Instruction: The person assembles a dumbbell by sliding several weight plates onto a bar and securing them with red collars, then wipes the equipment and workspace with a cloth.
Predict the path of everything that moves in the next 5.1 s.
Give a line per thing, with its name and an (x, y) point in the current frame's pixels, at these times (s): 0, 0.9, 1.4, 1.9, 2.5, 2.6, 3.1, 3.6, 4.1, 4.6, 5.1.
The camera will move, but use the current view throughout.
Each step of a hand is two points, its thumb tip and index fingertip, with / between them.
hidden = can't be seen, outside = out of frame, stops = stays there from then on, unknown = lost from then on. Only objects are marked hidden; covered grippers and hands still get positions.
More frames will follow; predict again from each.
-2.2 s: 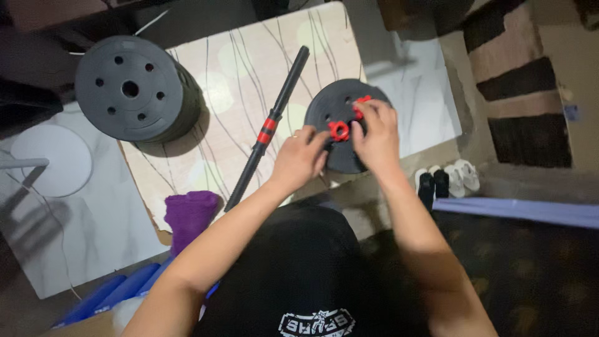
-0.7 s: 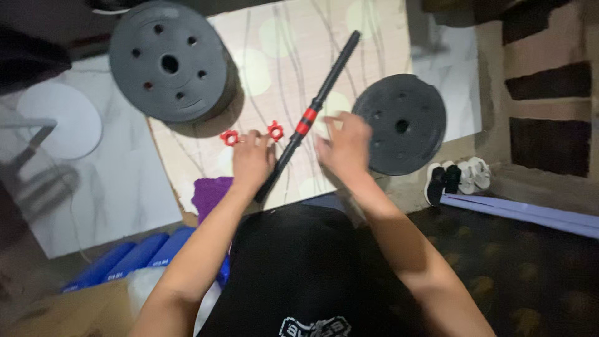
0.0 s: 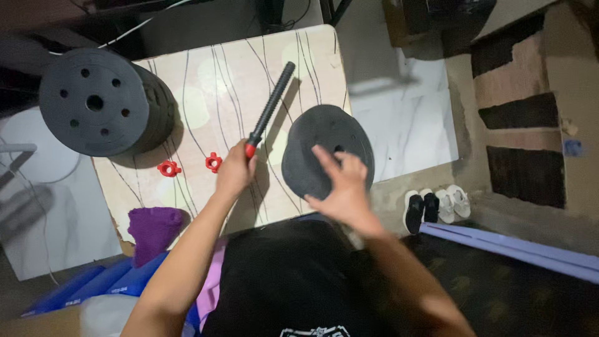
black dumbbell bar with red grip: (247, 155) (169, 183) (170, 166) (240, 113) (238, 101) (240, 95) (234, 95) (219, 98) (232, 95) (230, 98) (230, 106)
red star collar: (168, 168) (168, 168) (168, 168) (168, 168) (168, 168) (168, 168) (168, 168) (168, 168) (168, 168) (156, 172) (142, 176)
large black weight plate: (328, 154) (274, 75) (265, 84) (265, 83) (265, 79) (264, 74) (261, 71) (266, 75) (273, 71) (268, 69) (261, 69)
left hand: (254, 157)/(244, 138) (193, 179)/(185, 161) (193, 164)/(186, 150) (252, 116)/(244, 101) (248, 99)/(251, 94) (245, 96)/(250, 89) (250, 98)/(243, 80) (231, 106)/(219, 84) (142, 126)/(88, 94) (138, 131)/(102, 101) (122, 168)/(115, 165)
right hand: (309, 200)/(315, 149) (293, 87)/(283, 61) (279, 92)/(270, 59) (269, 95)/(274, 60) (264, 106)/(266, 61) (263, 105)/(245, 67) (252, 81)/(258, 35) (271, 103)/(272, 68) (274, 93)/(279, 63) (273, 93)/(272, 55) (271, 92)/(258, 53)

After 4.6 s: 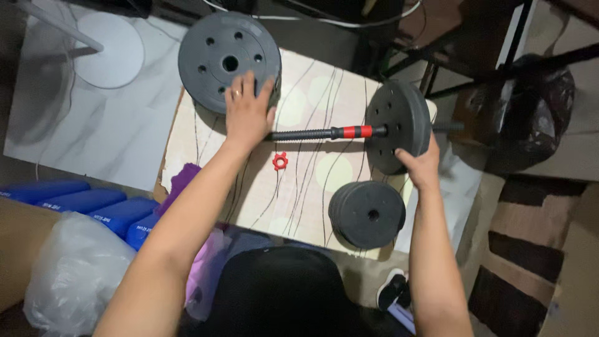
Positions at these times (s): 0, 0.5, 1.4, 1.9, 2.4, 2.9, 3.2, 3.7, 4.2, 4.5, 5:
black dumbbell bar with red grip: (358, 132) (356, 139) (369, 145) (363, 145) (367, 135) (369, 131) (369, 132) (359, 136) stops
red star collar: (242, 147) (238, 147) (292, 131) (330, 102) stops
large black weight plate: (229, 64) (229, 64) (229, 64) (229, 64) (230, 61) (239, 81) (220, 159) (242, 164) (253, 183) (250, 179) (252, 175)
left hand: (270, 113)/(268, 77) (234, 132)/(230, 126) (293, 146)/(295, 144) (330, 101)/(333, 72) (276, 101)/(259, 44) (256, 120)/(225, 46) (220, 182)/(202, 137) (253, 186)/(222, 139) (245, 150)/(254, 159) (246, 174)/(235, 148) (238, 152)/(234, 145)
right hand: (398, 151)/(415, 123) (401, 151)/(410, 116) (420, 155)/(431, 128) (408, 158)/(418, 127) (414, 152)/(424, 126) (414, 150)/(426, 122) (417, 148)/(425, 119) (407, 153)/(417, 121) (406, 156)/(415, 123) (407, 153)/(416, 120) (406, 151)/(412, 114)

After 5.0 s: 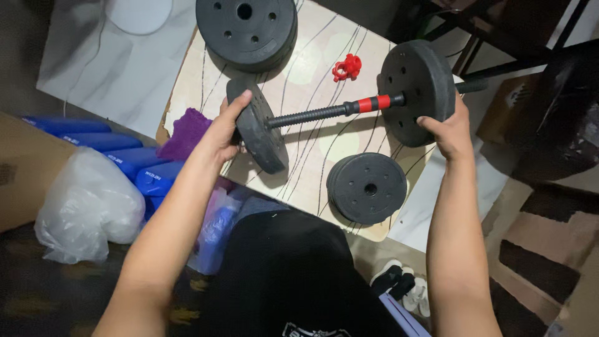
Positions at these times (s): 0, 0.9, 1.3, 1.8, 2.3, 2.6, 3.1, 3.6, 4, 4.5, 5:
black dumbbell bar with red grip: (373, 104) (376, 112) (376, 107) (373, 104) (360, 105) (361, 111) stops
large black weight plate: (416, 93) (416, 98) (416, 98) (415, 98) (404, 96) (404, 102) (402, 99) (400, 106) (409, 107) stops
large black weight plate: (257, 125) (262, 138) (260, 119) (271, 108) (279, 108) (264, 111) (264, 111) (264, 111) (264, 111) (267, 102) (284, 102)
left hand: (246, 97)/(244, 93) (263, 130)/(254, 112) (258, 132)/(250, 97) (281, 117)/(256, 71) (292, 118)/(289, 80) (342, 120)/(345, 99) (345, 117)/(360, 101) (344, 120)/(357, 106) (344, 118)/(356, 103) (292, 137)/(248, 93) (296, 141)/(264, 88)
right hand: (422, 123)/(436, 84) (419, 128)/(435, 83) (415, 125)/(437, 82) (407, 126)/(439, 84) (400, 121)/(423, 86) (406, 123)/(435, 99) (405, 114)/(435, 58) (403, 120)/(435, 81) (409, 115)/(444, 77) (408, 123)/(432, 94) (403, 122)/(424, 90)

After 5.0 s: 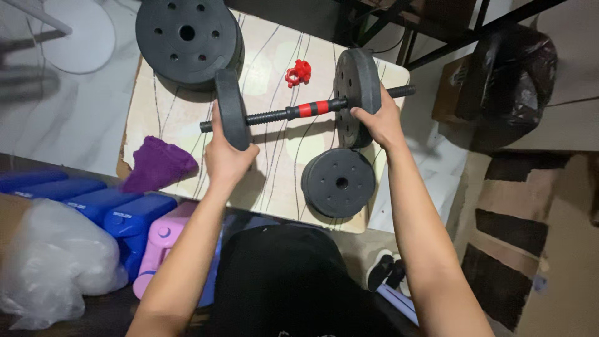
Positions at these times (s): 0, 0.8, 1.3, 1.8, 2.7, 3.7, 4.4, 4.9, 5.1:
black dumbbell bar with red grip: (314, 109) (311, 112) (317, 109) (320, 109) (326, 100) (320, 103) (318, 99) stops
large black weight plate: (232, 112) (260, 105) (274, 95) (284, 97) (293, 82) (286, 84) (283, 86) stops
left hand: (254, 148)/(210, 102) (269, 127)/(240, 98) (291, 125)/(253, 85) (297, 131)/(266, 86) (294, 96)/(277, 59) (291, 117)/(270, 85) (290, 124)/(265, 89) stops
right hand: (354, 112)/(368, 78) (358, 116)/(388, 99) (353, 126)/(379, 94) (348, 130)/(369, 94) (346, 124)/(379, 99) (340, 124)/(372, 101) (336, 132)/(362, 106) (336, 134)/(363, 102) (334, 137)/(362, 102)

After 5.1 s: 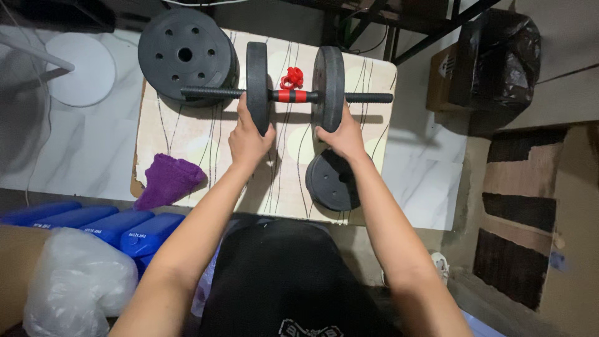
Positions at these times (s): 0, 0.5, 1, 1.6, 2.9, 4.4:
large black weight plate: (328, 91) (330, 105) stops
large black weight plate: (184, 54) (184, 54) (184, 54) (184, 54) (170, 80) (169, 163)
left hand: (270, 126)/(240, 93) (275, 150)/(236, 126) (258, 144)/(240, 130) (164, 88)/(140, 74) (149, 57)/(143, 44) (151, 172)/(133, 176)
right hand: (317, 130)/(338, 92) (335, 142)/(356, 97) (334, 124)/(346, 96) (208, 131)/(200, 118) (220, 151)/(224, 142) (205, 169)/(227, 172)

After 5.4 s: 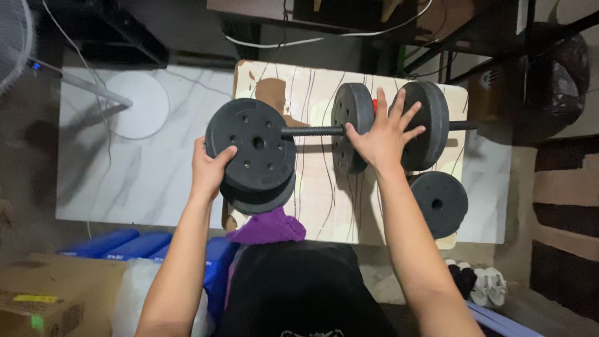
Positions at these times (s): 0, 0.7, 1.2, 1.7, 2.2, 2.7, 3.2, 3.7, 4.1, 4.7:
black dumbbell bar with red grip: (384, 128) (393, 128) (394, 127) (391, 121) (385, 124) (383, 124) (372, 129) (372, 127) (374, 124) (367, 133)
large black weight plate: (420, 125) (420, 125) (428, 126) (422, 120) (420, 120) (415, 123) (406, 127) (405, 124) (404, 120) (407, 126)
large black weight plate: (352, 127) (359, 124) (368, 119) (368, 119) (368, 119) (368, 119) (368, 119) (354, 125) (350, 122) (339, 132)
large black weight plate: (251, 144) (280, 133) (283, 131) (279, 122) (315, 125) (324, 125) (311, 129) (312, 128) (316, 124) (310, 134)
left hand: (234, 149)/(216, 136) (275, 132)/(248, 116) (278, 128)/(245, 108) (277, 117)/(245, 97) (324, 119)/(296, 93) (330, 114)/(313, 98) (312, 120)/(296, 104) (319, 123)/(301, 101) (321, 121)/(305, 96) (295, 121)/(286, 109)
right hand: (350, 131)/(382, 92) (347, 135)/(364, 101) (428, 122)/(453, 92) (424, 116)/(443, 82) (416, 113)/(436, 82) (413, 112)/(433, 86) (401, 121)/(424, 89) (399, 127)/(412, 101) (400, 125)/(408, 101) (361, 129)/(372, 101)

